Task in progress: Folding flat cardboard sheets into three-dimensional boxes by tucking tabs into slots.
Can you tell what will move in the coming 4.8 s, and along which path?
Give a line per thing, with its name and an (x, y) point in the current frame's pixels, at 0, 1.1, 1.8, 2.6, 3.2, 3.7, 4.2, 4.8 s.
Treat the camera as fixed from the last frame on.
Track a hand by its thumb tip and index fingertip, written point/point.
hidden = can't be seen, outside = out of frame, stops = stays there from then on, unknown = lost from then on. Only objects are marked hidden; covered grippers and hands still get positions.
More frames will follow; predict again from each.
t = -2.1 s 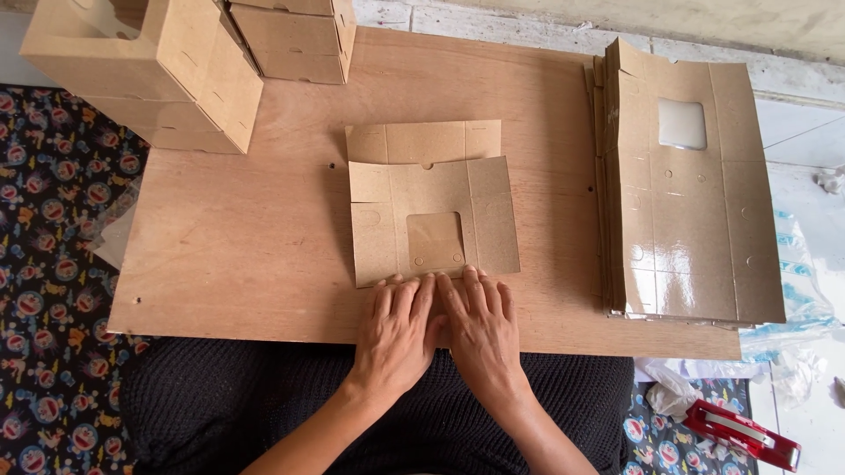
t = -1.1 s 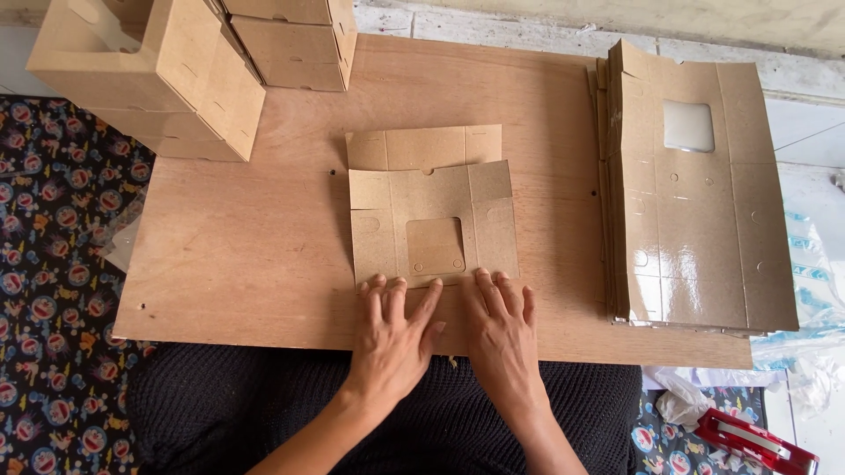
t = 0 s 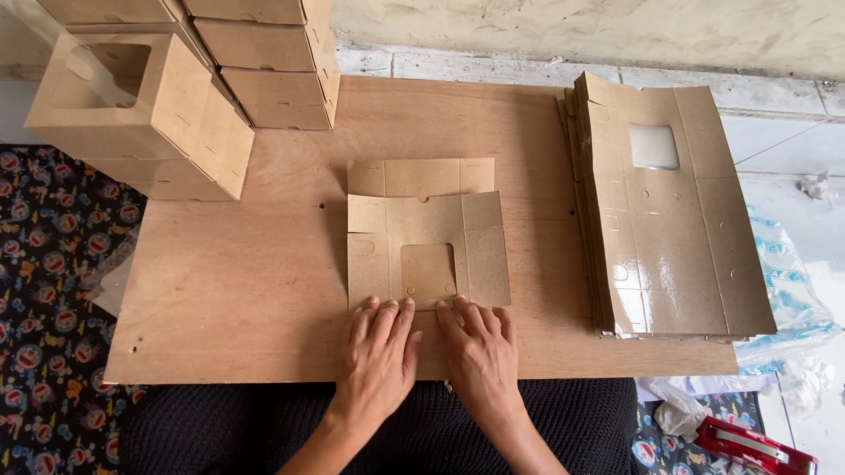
brown cardboard box blank with window: (426, 237) (444, 228) (455, 235) (446, 231) stops
left hand: (422, 329)/(406, 297) (379, 210)/(374, 187) (383, 349)/(394, 321) (416, 353)/(430, 334) (422, 304)/(433, 286) (428, 373)/(436, 336) (430, 370)/(437, 338) (422, 368)/(428, 330)
right hand: (452, 334)/(444, 300) (476, 279)/(498, 241) (494, 348)/(490, 337) (463, 359)/(454, 340) (459, 323)/(467, 286) (459, 356)/(452, 329) (453, 369)/(447, 332) (454, 369)/(446, 331)

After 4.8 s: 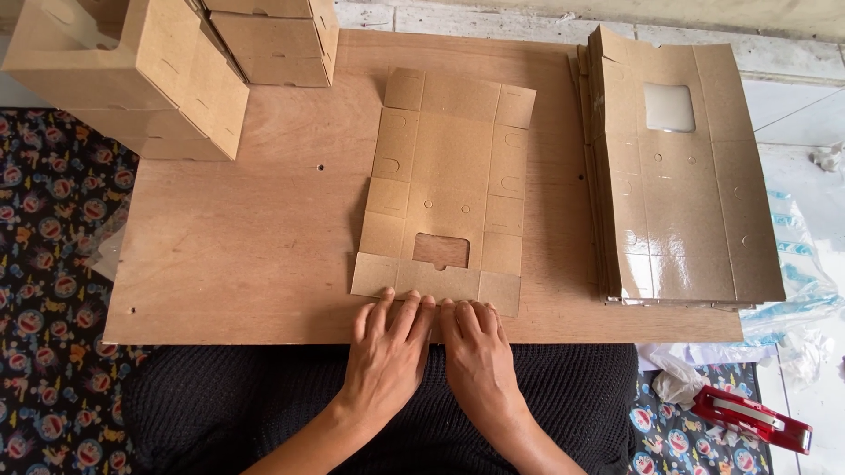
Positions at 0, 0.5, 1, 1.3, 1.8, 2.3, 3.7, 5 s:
left hand: (422, 337)/(428, 299) (436, 340)/(431, 295) (427, 333)/(424, 294) (420, 333)/(417, 297) (436, 341)/(430, 296) (426, 343)/(433, 301) (434, 329)/(429, 293) (379, 286)/(353, 245)
right hand: (455, 338)/(446, 300) (443, 343)/(443, 301) (459, 333)/(450, 298) (476, 336)/(455, 306) (449, 338)/(453, 299) (447, 337)/(442, 297) (443, 326)/(447, 296) (465, 326)/(466, 297)

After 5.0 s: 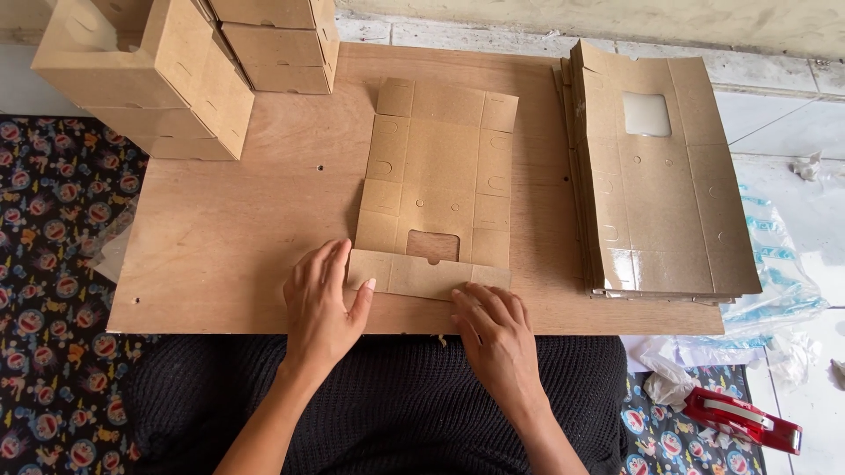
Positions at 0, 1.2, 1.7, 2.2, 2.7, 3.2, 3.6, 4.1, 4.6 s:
brown cardboard box blank with window: (437, 194) (363, 232) (371, 233) (363, 254) stops
left hand: (374, 281)/(350, 241) (480, 357)/(497, 326) (473, 339)/(471, 289) (474, 340)/(475, 289) (475, 312)/(482, 291) (482, 310)/(488, 295) (481, 294)/(487, 287) (486, 281)/(490, 264) (480, 287)/(484, 254)
right hand: (457, 319)/(458, 291) (516, 222)/(492, 204) (466, 331)/(473, 276) (500, 323)/(495, 302) (497, 266)/(508, 259) (496, 266)/(512, 252) (505, 298)/(500, 282) (496, 301)/(503, 280) (496, 285)/(502, 283)

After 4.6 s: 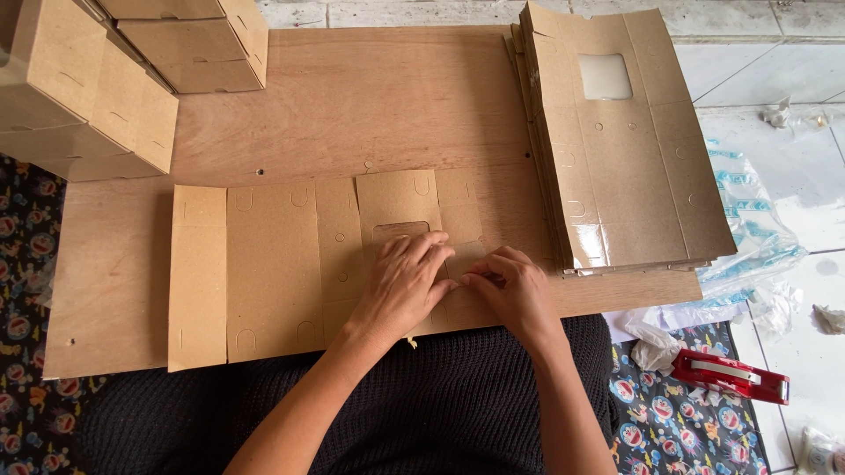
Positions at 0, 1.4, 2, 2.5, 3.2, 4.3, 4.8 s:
left hand: (449, 283)/(449, 249) (460, 266)/(456, 257) (456, 268)/(443, 213) (460, 269)/(443, 224) (457, 270)/(447, 209) (453, 255)/(448, 209) (447, 250)/(451, 215)
right hand: (463, 280)/(470, 276) (451, 180)/(454, 178) (477, 236)/(460, 236) (468, 229)/(459, 211) (457, 237)/(460, 204) (461, 245)/(462, 208) (465, 257)/(464, 214)

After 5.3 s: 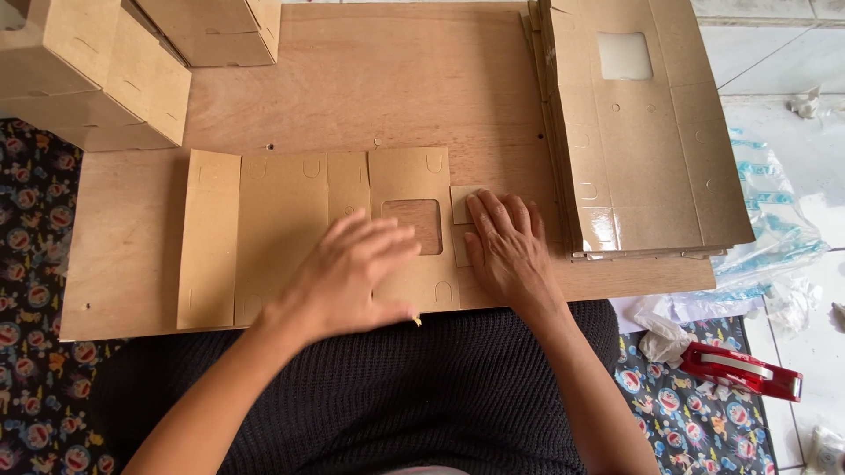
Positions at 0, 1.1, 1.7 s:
left hand: (411, 302)/(422, 247) (399, 264)/(409, 260) (401, 242)/(416, 219)

